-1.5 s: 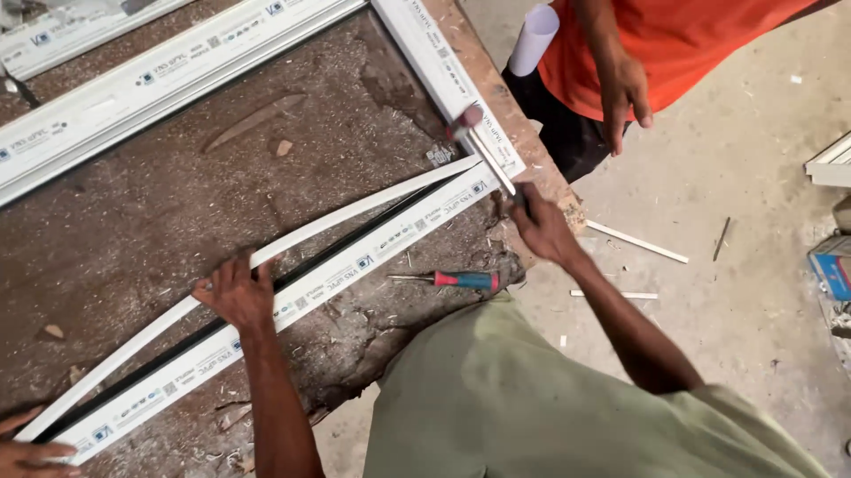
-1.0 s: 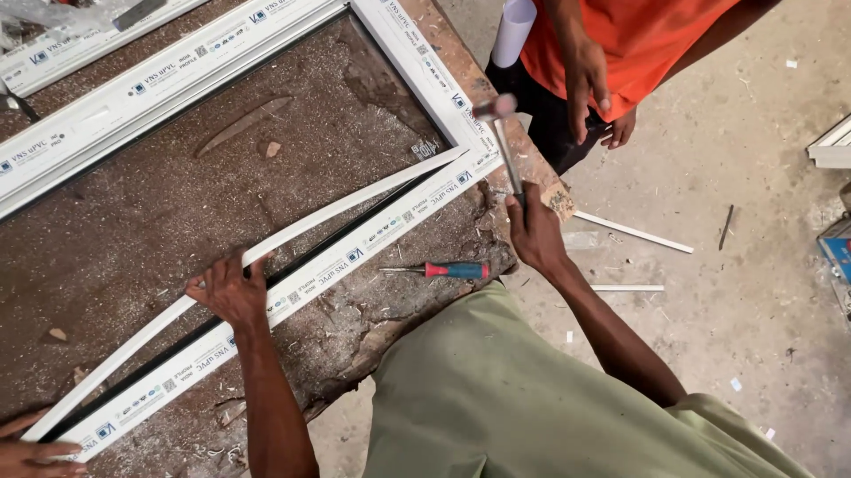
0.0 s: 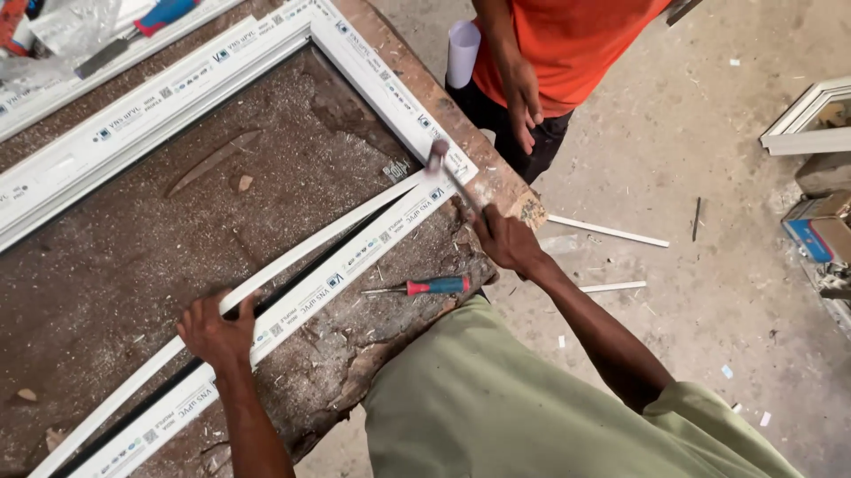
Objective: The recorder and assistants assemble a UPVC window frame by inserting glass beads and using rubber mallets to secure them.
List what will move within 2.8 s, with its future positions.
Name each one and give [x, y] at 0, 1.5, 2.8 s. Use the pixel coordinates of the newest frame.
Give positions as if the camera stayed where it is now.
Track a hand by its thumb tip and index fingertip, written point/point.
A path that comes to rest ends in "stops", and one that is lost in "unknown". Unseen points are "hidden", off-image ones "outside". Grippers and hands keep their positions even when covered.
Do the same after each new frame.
red-tipped mallet with black grip: [465, 197] [382, 276] [397, 250]
long white glazing bead: [226, 303] [205, 292] [205, 316]
left hand: [251, 293]/[223, 296] [305, 305]/[235, 264] [300, 322]/[220, 283]
right hand: [478, 215]/[491, 217] [386, 294]/[399, 302] [408, 276]/[421, 260]

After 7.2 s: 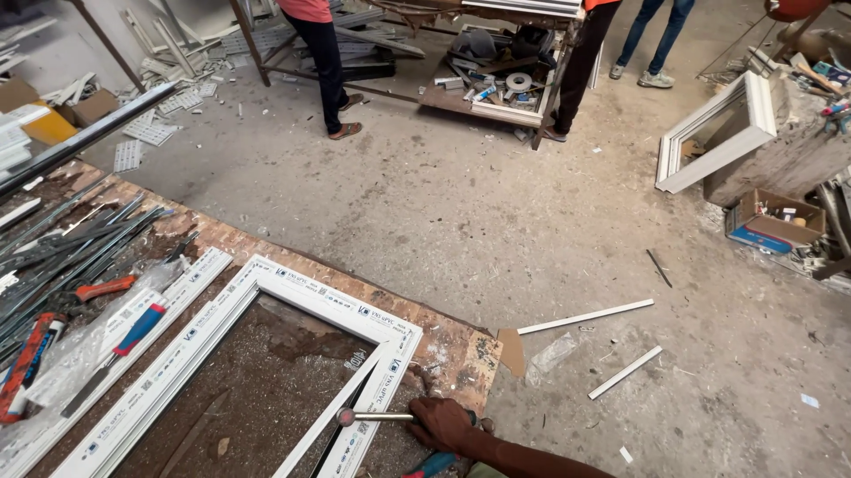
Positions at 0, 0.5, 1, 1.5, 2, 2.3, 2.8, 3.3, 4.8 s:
red-tipped mallet with black grip: [396, 417] [392, 409] [386, 422] [386, 406] [326, 453] [268, 477] outside [319, 423] [313, 329]
right hand: [409, 431]/[419, 418] [404, 420]/[412, 405] [401, 433]/[409, 418] [390, 422]/[400, 411] [339, 472]/[344, 463] outside outside [323, 434]/[311, 405] [321, 340]/[314, 321]

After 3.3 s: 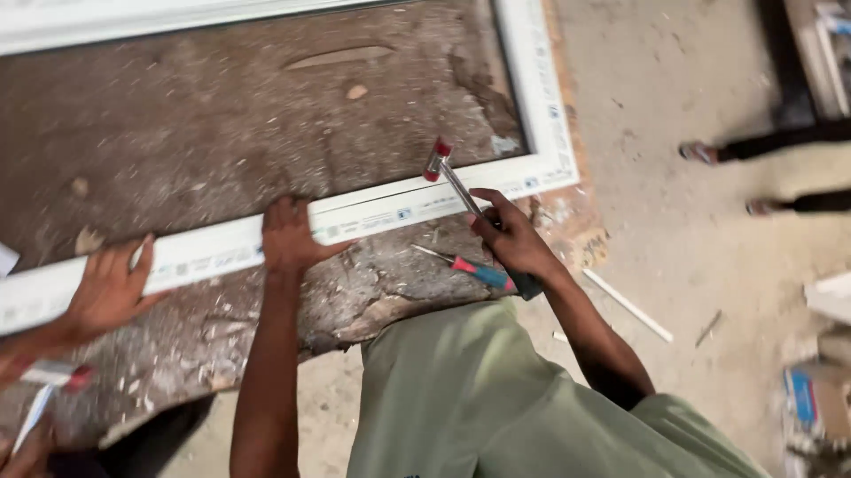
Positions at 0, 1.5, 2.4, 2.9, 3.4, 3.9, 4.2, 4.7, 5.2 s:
red-tipped mallet with black grip: [472, 207] [551, 132] [538, 158] [490, 176] [447, 207] [487, 196] [464, 143] [410, 147] [353, 174]
long white glazing bead: [279, 219] [285, 227] [290, 240] [279, 238] [276, 239] [276, 233] [264, 240] [250, 235] [219, 228]
left hand: [351, 245]/[302, 205] [362, 253]/[308, 211] [369, 257]/[312, 230] [364, 253]/[309, 229] [362, 254]/[307, 223] [364, 253]/[308, 225] [364, 253]/[308, 221] [366, 255]/[302, 203] [311, 236]/[240, 228]
right hand: [471, 218]/[475, 187] [552, 150]/[553, 127] [541, 171]/[549, 187] [495, 190]/[507, 206] [445, 211]/[465, 231] [486, 198]/[498, 212] [460, 180]/[469, 188] [405, 188]/[416, 194] [350, 202]/[361, 212]

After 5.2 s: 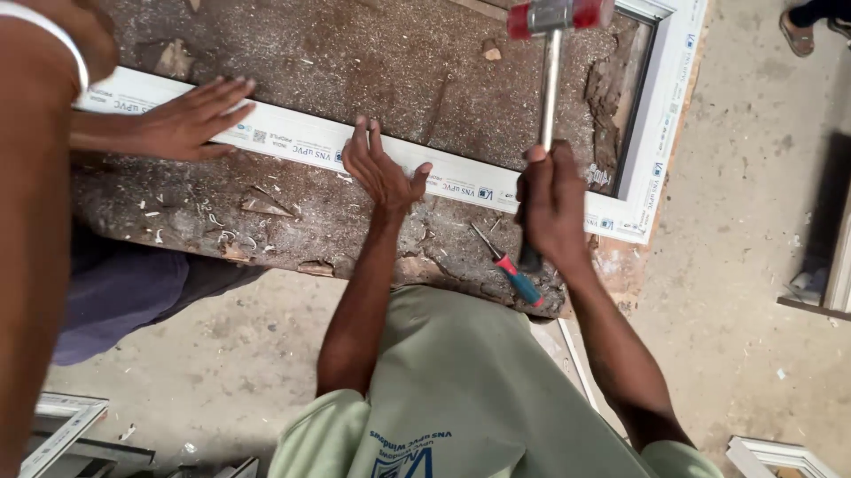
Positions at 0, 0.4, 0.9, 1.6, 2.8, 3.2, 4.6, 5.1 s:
red-tipped mallet with black grip: [545, 133] [451, 120] [353, 62] outside [552, 287] [484, 306] outside [714, 454]
left hand: [432, 168]/[378, 125] [395, 153]/[332, 132] [368, 134]/[315, 142] [392, 133]/[327, 136] [401, 131]/[316, 145] [384, 131]/[338, 112] [502, 222]/[477, 191] [533, 133]/[448, 107]
right hand: [528, 156]/[521, 171] [444, 139]/[452, 164] [348, 78]/[363, 105] [228, 41]/[247, 55] [523, 301]/[533, 295] [471, 337]/[485, 320] outside unknown

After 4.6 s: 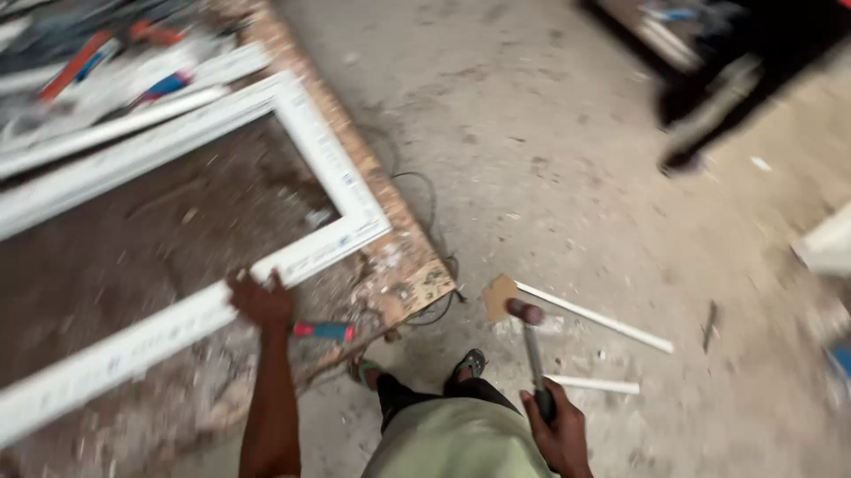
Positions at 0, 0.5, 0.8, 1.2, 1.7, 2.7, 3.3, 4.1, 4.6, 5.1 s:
red-tipped mallet with black grip: [535, 365] [554, 270] [565, 215] [576, 161] [504, 76] [344, 47] [279, 50] [239, 31] [225, 21] [166, 27]
left hand: [274, 269]/[242, 267] [141, 222]/[75, 256] [377, 200]/[327, 201] [370, 215]/[347, 216] [390, 204]/[350, 209] [336, 109]/[312, 149] [284, 145]/[287, 182] [279, 146]/[287, 174] [290, 168]/[297, 190] [266, 118]/[266, 138]

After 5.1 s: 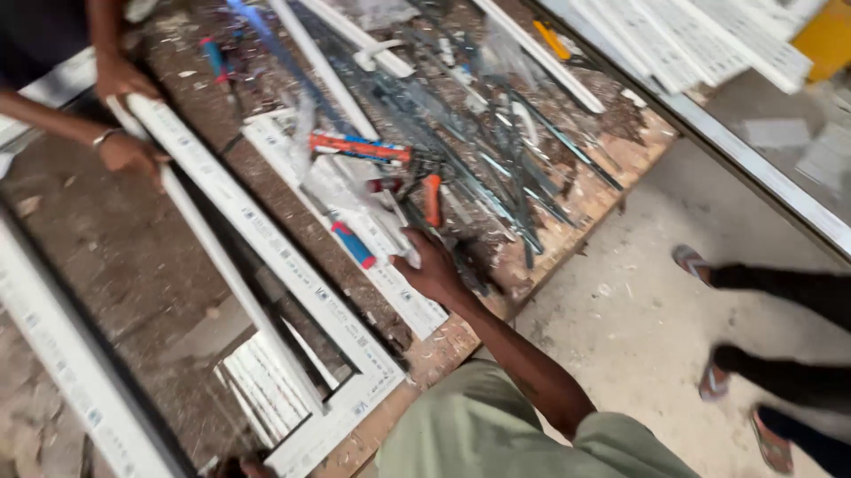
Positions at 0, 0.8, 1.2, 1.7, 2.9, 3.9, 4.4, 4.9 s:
red-tipped mallet with black grip: [406, 228] [335, 205] stops
long white glazing bead: [219, 259] [170, 254] [149, 234] [156, 209] [128, 201] [161, 227] [182, 231] [179, 230]
left hand: [251, 446]/[236, 444] [253, 434]/[231, 443] [219, 298]/[229, 285] [236, 260]/[222, 262] [233, 279]/[227, 245] [259, 264]/[254, 256] [281, 258]/[207, 267] [279, 267]/[213, 272]
right hand: [392, 263]/[403, 231] [273, 386]/[284, 330] [236, 345]/[250, 322] [250, 312]/[260, 294] [248, 289]/[276, 258] [241, 310]/[265, 273] [277, 299]/[289, 275] [311, 252]/[319, 238]

